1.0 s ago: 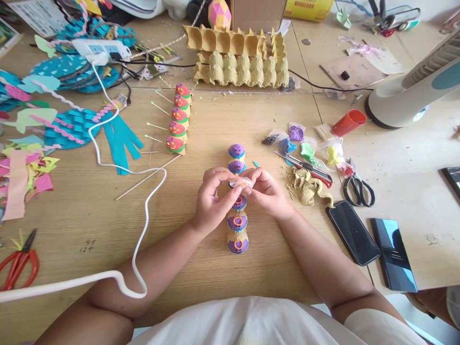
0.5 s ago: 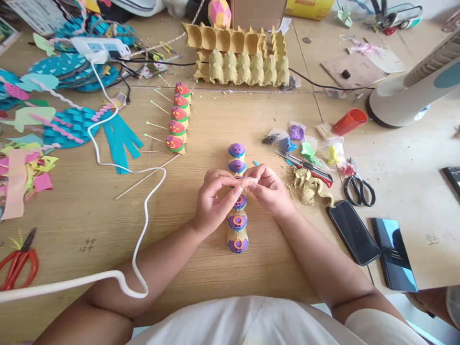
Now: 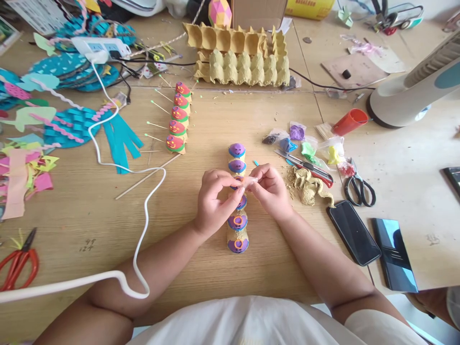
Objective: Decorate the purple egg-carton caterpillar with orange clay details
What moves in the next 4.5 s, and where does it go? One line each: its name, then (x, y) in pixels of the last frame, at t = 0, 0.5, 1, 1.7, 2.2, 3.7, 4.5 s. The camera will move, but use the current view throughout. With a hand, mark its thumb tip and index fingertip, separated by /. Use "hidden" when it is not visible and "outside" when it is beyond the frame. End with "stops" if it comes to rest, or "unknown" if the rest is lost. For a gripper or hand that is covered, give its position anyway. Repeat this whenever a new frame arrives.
small plastic bag of orange clay: (248, 181) (255, 182) (257, 184) (253, 188) (246, 188) (243, 181) (247, 185)
left hand: (241, 187)/(240, 186) (246, 197)/(250, 189) (241, 203)/(252, 172) (237, 190)/(243, 169) (242, 188)/(241, 181) (240, 186)/(242, 180) (243, 188)/(244, 183)
right hand: (248, 181)/(256, 181) (251, 177)/(267, 185) (251, 179)/(257, 183) (248, 182)/(258, 190) (246, 185)/(252, 185) (249, 182)/(251, 173) (242, 191)/(248, 184)

